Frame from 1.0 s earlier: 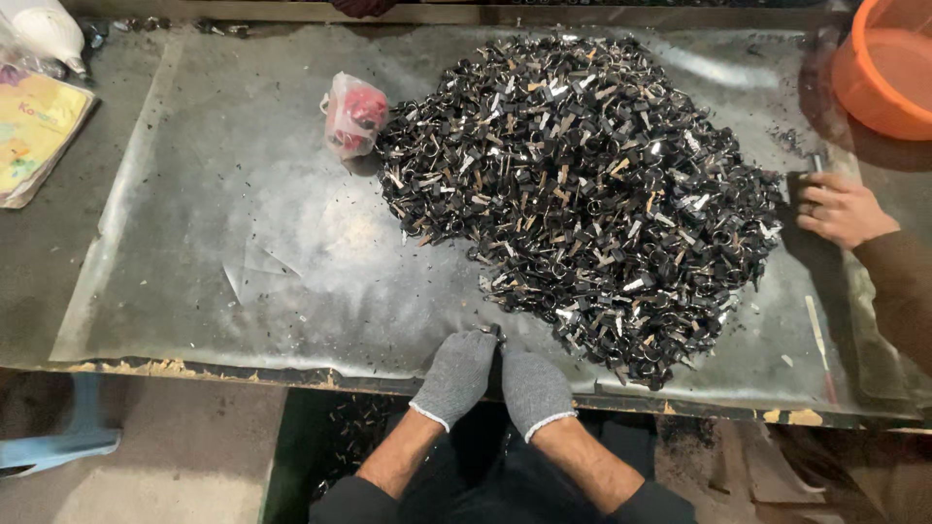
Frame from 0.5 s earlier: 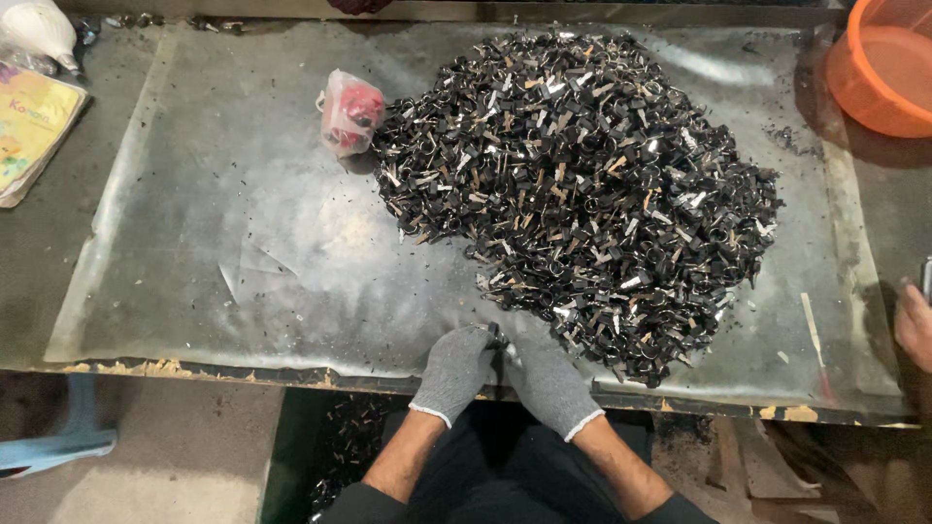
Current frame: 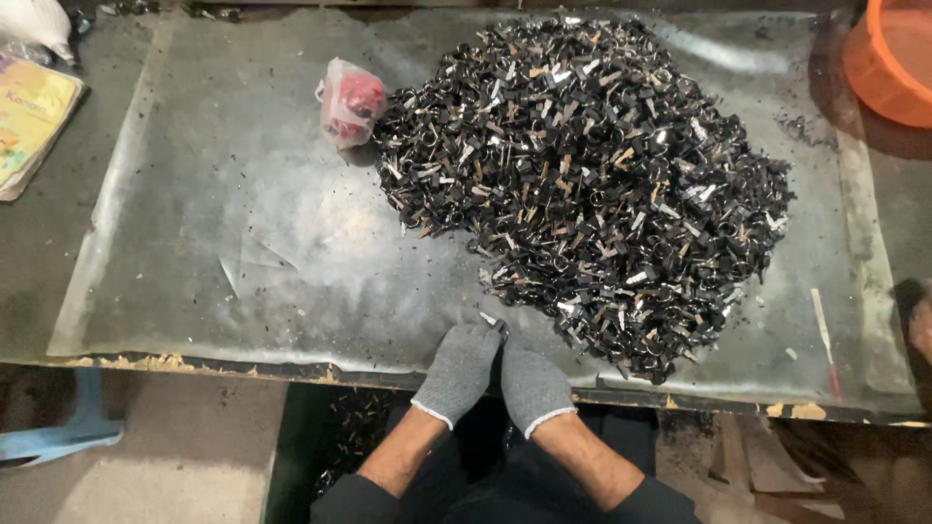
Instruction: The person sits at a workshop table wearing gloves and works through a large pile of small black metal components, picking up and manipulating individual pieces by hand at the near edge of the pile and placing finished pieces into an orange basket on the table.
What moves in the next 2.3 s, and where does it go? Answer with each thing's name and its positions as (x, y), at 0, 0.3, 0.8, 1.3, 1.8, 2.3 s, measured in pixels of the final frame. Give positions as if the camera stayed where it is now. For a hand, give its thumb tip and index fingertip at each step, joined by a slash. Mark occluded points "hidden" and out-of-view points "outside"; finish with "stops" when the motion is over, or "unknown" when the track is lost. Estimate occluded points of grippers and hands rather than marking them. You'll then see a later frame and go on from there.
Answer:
right hand: (513, 357)/(517, 332) (515, 354)/(518, 324) (517, 361)/(517, 348) (507, 347)/(507, 323) (520, 371)/(518, 355) (510, 364)/(514, 321)

